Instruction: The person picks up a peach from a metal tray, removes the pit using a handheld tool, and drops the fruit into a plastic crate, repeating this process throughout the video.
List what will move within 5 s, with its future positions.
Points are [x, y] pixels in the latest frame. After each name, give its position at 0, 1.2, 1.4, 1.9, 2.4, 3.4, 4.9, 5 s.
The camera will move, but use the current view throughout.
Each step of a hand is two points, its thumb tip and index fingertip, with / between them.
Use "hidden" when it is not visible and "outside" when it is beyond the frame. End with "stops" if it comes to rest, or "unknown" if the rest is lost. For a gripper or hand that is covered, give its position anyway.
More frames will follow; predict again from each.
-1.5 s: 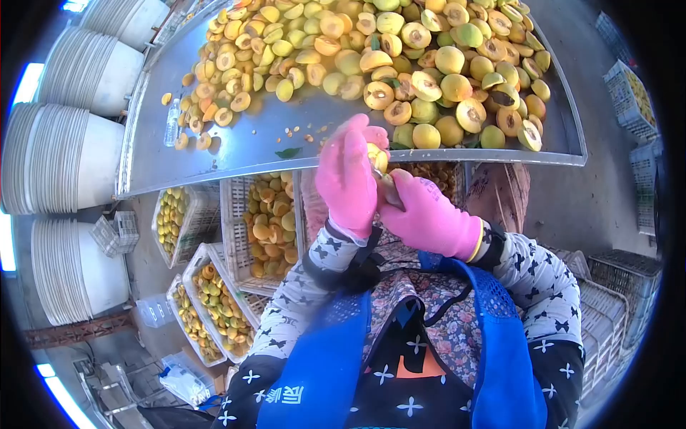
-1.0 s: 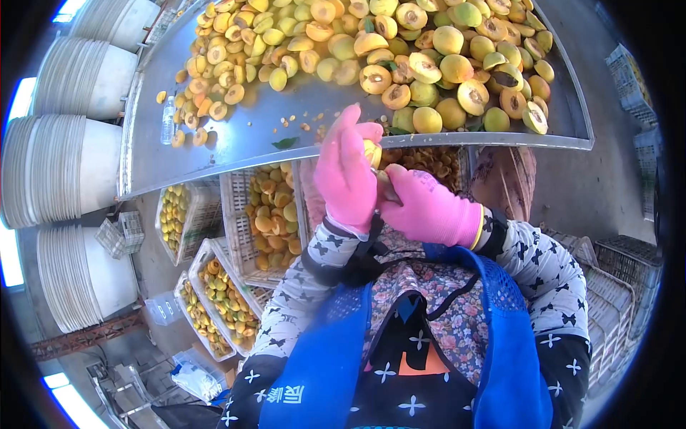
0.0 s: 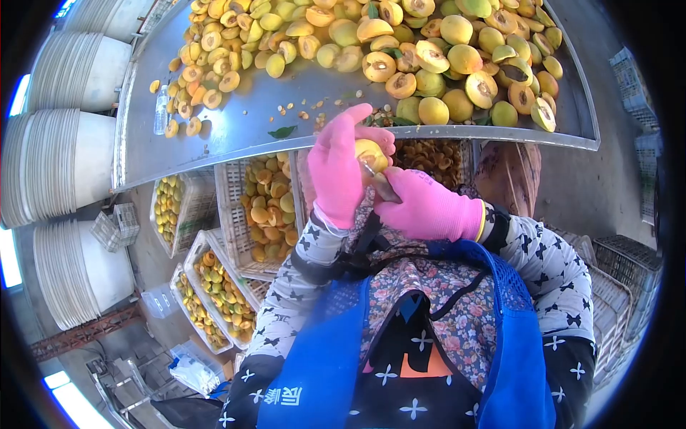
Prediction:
metal pitting tool with wooden handle: [382, 184] [430, 189] [449, 198] [457, 194] [455, 177] [419, 146] [412, 149] [410, 154]
yellow peach half: [433, 112] [433, 112] [433, 112] [440, 109] [407, 115] [399, 132] [386, 137] [390, 144]
left hand: [345, 120]/[368, 112] [380, 174]/[386, 135] [435, 197]/[440, 179] [443, 124]/[453, 101] [400, 130]/[422, 112] [382, 103]/[397, 92] [378, 108]/[386, 96] [387, 114]/[393, 101]
right hand: [378, 206]/[385, 196] [433, 211]/[431, 195] [446, 211]/[445, 190] [461, 212]/[465, 193] [455, 193]/[459, 173] [420, 165]/[433, 143] [413, 164]/[425, 147] [413, 170]/[424, 154]

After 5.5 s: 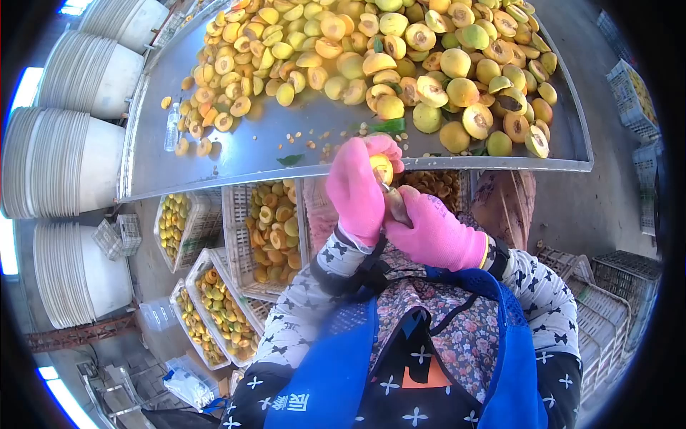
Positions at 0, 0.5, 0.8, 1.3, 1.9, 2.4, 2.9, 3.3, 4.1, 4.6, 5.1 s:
metal pitting tool with wooden handle: [394, 202] [389, 200] [386, 198] [382, 211] [434, 209] [538, 161] [473, 107] [422, 149] [388, 219] [404, 182] [397, 201]
yellow peach half: [379, 169] [372, 172] [368, 167] [367, 186] hidden hidden hidden hidden hidden hidden hidden
orange-yellow peach half: [454, 137] [454, 137] [454, 137] [454, 137] [454, 137] [457, 134] [374, 114] [376, 150] [349, 162] [374, 173] [382, 174]
left hand: [359, 142]/[384, 144] [358, 160]/[378, 156] [361, 153]/[374, 148] [352, 149]/[384, 169] [307, 164]/[311, 154] [467, 150]/[456, 124] [357, 109]/[371, 90] [348, 119]/[394, 114] [328, 140]/[355, 129] [374, 156]/[382, 137] [355, 139]/[385, 149]
right hand: [388, 226]/[397, 207] [379, 229]/[382, 227] [375, 222]/[385, 210] [375, 238]/[384, 241] [437, 230]/[446, 210] [535, 174]/[540, 165] [472, 120]/[473, 95] [422, 166]/[425, 135] [392, 240]/[400, 219] [397, 200]/[410, 176] [386, 222]/[399, 206]

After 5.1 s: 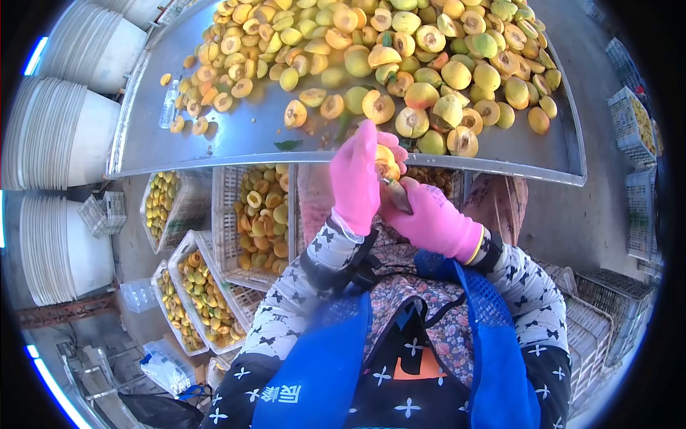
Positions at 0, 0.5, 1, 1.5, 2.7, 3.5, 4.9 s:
metal pitting tool with wooden handle: [396, 193] [389, 220] [412, 198] [413, 187] [408, 177] [406, 197] [434, 137]
yellow peach half: [295, 114] [295, 114] [295, 114] [310, 123] [385, 161] [407, 166] hidden
yellow peach half: [312, 97] [312, 97] [312, 97] [312, 97] [312, 97] [312, 97] [382, 138]
left hand: [363, 126]/[390, 140] [363, 126]/[396, 150] [260, 167]/[250, 152] [320, 128]/[307, 114] [387, 143]/[385, 121] [404, 133]/[410, 141] [378, 118]/[388, 101]
right hand: [384, 213]/[397, 199] [389, 259]/[392, 255] [407, 219]/[414, 216] [410, 207]/[413, 192] [406, 196]/[417, 179] [399, 231]/[399, 230] [412, 160]/[420, 136]

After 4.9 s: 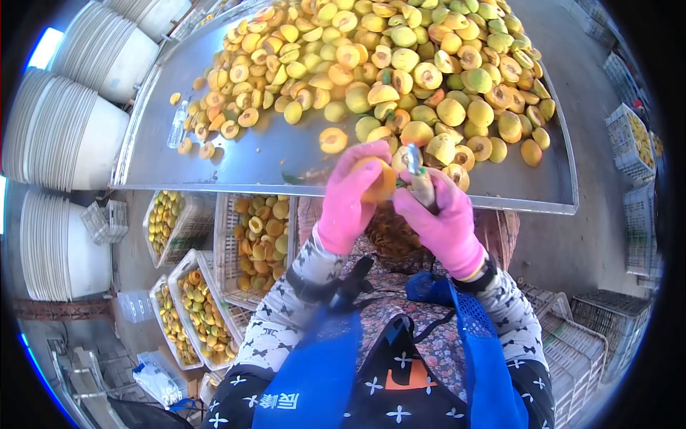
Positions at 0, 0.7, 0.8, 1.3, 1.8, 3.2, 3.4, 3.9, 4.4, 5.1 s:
metal pitting tool with wooden handle: [420, 180] [414, 214] [413, 213] [409, 230] [396, 236] [406, 202] [398, 199] [402, 212] [392, 231] [401, 250]
yellow peach half: [374, 179] [386, 200] [394, 203] [408, 211] [400, 207] hidden hidden hidden hidden hidden
orange-yellow peach half: [333, 139] [333, 139] [333, 139] [333, 139] [333, 139] [358, 170] [373, 188] [384, 213] [386, 207] [391, 223]
left hand: [370, 164]/[380, 146] [383, 179]/[394, 158] [388, 181]/[398, 160] [399, 181]/[408, 167] [378, 169]/[402, 171] [363, 166]/[360, 137] [374, 179]/[377, 155] [381, 193]/[388, 177] [371, 175]/[382, 165] [400, 201]/[409, 200]
right hand: [399, 201]/[408, 179] [408, 229]/[417, 208] [409, 228]/[418, 206] [403, 247]/[412, 231] [388, 256]/[391, 248] [400, 223]/[409, 192] [394, 217]/[402, 189] [402, 226]/[410, 214] [382, 253]/[394, 243] [394, 277]/[395, 272]

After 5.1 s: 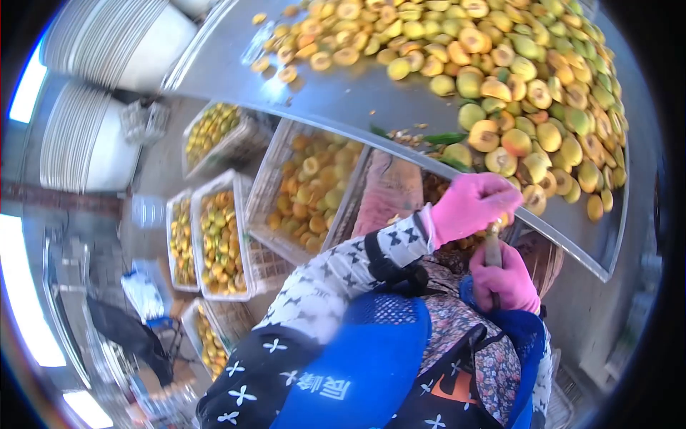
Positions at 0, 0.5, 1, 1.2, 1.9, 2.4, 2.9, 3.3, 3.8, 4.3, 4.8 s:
metal pitting tool with wooden handle: [492, 248] [476, 243] [465, 258] [502, 240] [560, 241] [523, 206] [504, 221] [508, 235] [494, 257] [534, 248] [523, 191]
orange-yellow peach half: [499, 218] [481, 212] [366, 193] hidden hidden hidden hidden hidden hidden hidden hidden
pale yellow peach half: [501, 162] [501, 162] [501, 162] [501, 162] [516, 175] [496, 179] [493, 187] [496, 198] hidden hidden hidden
large yellow peach half: hidden hidden hidden hidden hidden hidden [517, 144] [517, 144] [517, 144] [512, 132] [536, 168]
left hand: [514, 200]/[516, 203] [490, 189]/[496, 192] [378, 180]/[381, 178] [428, 143]/[426, 133] [523, 188]/[533, 177] [515, 165]/[522, 152] [517, 171]/[519, 168] [523, 172]/[521, 191] [388, 146]/[388, 131] [511, 124]/[507, 112] [510, 135]/[524, 128]
right hand: [477, 272]/[476, 267] [463, 270]/[464, 268] [462, 281]/[462, 272] [498, 255]/[503, 251] [549, 250]/[557, 235] [511, 219]/[528, 201] [488, 236]/[499, 222] [491, 264]/[489, 263] [493, 274]/[497, 271] [529, 265]/[538, 247] [510, 206]/[528, 187]

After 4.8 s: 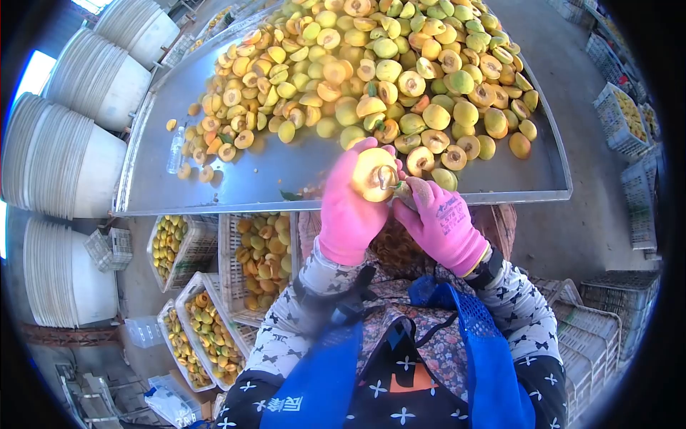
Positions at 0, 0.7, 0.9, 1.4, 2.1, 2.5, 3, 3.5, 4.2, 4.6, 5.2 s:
metal pitting tool with wooden handle: [403, 190] [395, 209] [391, 215] [395, 259] [458, 221] [419, 195] [410, 194] [396, 207] [384, 213] [377, 217] [376, 224]
large yellow peach half: [375, 175] [379, 184] [375, 186] [328, 211] hidden hidden hidden hidden hidden hidden hidden
yellow peach half: hidden hidden hidden [378, 165] [382, 171] [368, 169] [388, 186] [384, 185] [372, 186] [369, 189] [371, 196]
left hand: [350, 158]/[368, 140] [366, 164]/[379, 153] [346, 157]/[373, 157] [345, 214]/[344, 193] [383, 183]/[392, 155] [375, 167]/[370, 146] [383, 166]/[384, 148] [381, 164]/[377, 152] [352, 171]/[368, 167] [341, 168]/[365, 169] [343, 175]/[369, 173]
right hand: [397, 209]/[406, 183] [389, 232]/[397, 216] [381, 245]/[391, 223] [399, 282]/[403, 273] [453, 237]/[455, 221] [410, 215]/[421, 185] [408, 208]/[417, 188] [391, 226]/[401, 210] [376, 237]/[387, 221] [374, 241]/[379, 219] [371, 253]/[375, 250]

